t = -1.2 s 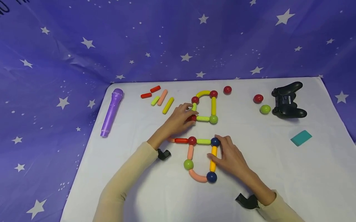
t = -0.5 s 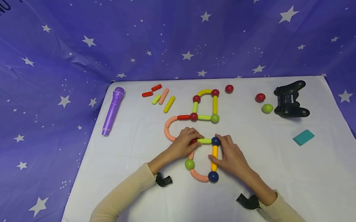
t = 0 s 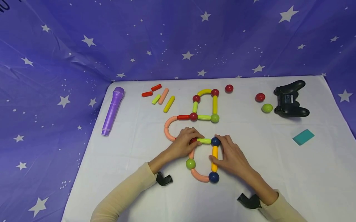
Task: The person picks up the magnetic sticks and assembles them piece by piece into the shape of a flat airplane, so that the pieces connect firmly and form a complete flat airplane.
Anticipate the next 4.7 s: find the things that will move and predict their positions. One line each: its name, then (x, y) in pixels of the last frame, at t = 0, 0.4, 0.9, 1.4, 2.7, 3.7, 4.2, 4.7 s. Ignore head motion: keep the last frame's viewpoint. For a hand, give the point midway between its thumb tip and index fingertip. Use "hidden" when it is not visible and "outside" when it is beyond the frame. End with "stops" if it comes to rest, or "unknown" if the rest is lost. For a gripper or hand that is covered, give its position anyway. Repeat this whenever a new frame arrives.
long pink magnetic stick: (164, 96) (164, 96) (164, 96) (164, 94) (228, 129) stops
left hand: (202, 141) (202, 142) (194, 129) (164, 95) (224, 127) stops
right hand: (212, 148) (212, 148) (213, 148) (212, 159) (212, 167) (236, 144) (241, 130) (267, 107)

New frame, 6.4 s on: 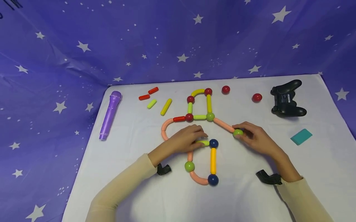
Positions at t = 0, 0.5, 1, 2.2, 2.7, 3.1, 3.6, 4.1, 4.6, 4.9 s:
long yellow magnetic stick: (166, 107) (166, 107) (166, 104) (229, 135) (229, 135) (226, 137) stops
short lime magnetic stick: (152, 104) (152, 104) (152, 104) (152, 104) (152, 104) (158, 102) (166, 101) (221, 110) (244, 118) (244, 117)
left hand: (206, 142) (189, 125) (165, 106) (227, 137) (225, 136) (173, 101) (169, 101) (221, 109) (245, 116) (245, 116)
right hand: (235, 133) (239, 127) (240, 125) (240, 125) (239, 126) (243, 127) (244, 127) (238, 138) (235, 143) (235, 143)

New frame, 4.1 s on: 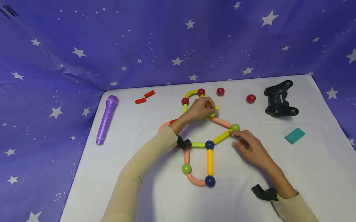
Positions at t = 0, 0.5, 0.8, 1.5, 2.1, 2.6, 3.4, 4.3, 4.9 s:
short lime magnetic stick: (215, 111) (238, 118) (238, 117) (240, 119) (239, 121) (238, 122) (233, 122) stops
red magnetic ball: (251, 99) (251, 99) (251, 99) (251, 99) (250, 99) (249, 104) (249, 115) stops
left hand: (215, 110) (240, 117) (239, 117) (241, 119) (240, 122) (238, 123) (215, 125) (207, 120) (139, 101)
right hand: (233, 138) (230, 144) (230, 143) (238, 139) (251, 101) (246, 103) (247, 114) (243, 114) (247, 114)

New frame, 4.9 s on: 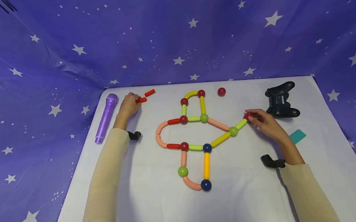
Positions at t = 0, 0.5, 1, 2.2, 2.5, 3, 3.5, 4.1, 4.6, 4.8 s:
magnetic stick and ball airplane frame: (190, 142) (190, 142) (190, 142) (184, 142) stops
red magnetic ball: (249, 117) (247, 116) (246, 117) (239, 115) stops
short red magnetic stick: (141, 100) (174, 105) (240, 141) (235, 139) (235, 139) (235, 139) (234, 138) (233, 136) stops
red magnetic ball: (221, 92) (221, 92) (221, 92) (221, 92) (222, 91) (230, 82) (239, 100) (253, 125) (246, 139) (245, 141)
left hand: (139, 100) (174, 107) (239, 140) (235, 138) (235, 138) (234, 137) (234, 137) (232, 135) stops
right hand: (248, 115) (248, 115) (247, 115) (226, 96) (225, 99) (223, 93) (230, 94) (250, 123) (244, 139) (243, 140)

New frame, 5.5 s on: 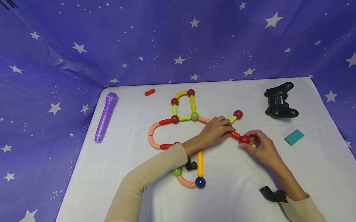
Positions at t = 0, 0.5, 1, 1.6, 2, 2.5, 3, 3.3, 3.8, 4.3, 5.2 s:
short red magnetic stick: (150, 92) (150, 92) (151, 91) (185, 91) (232, 114) (244, 120) (243, 125) (244, 126) (243, 125) (242, 126) (243, 129)
left hand: (233, 133) (203, 104) (150, 92) (185, 94) (230, 116) (244, 121) (244, 125) (244, 126) (243, 122) (186, 110) (157, 143)

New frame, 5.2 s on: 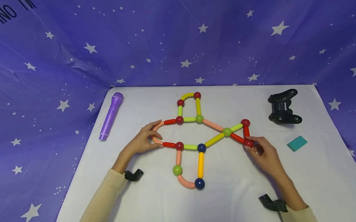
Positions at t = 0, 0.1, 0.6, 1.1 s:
left hand: (161, 144) (161, 144) (169, 125) (199, 119)
right hand: (247, 145) (247, 145) (245, 137) (237, 132)

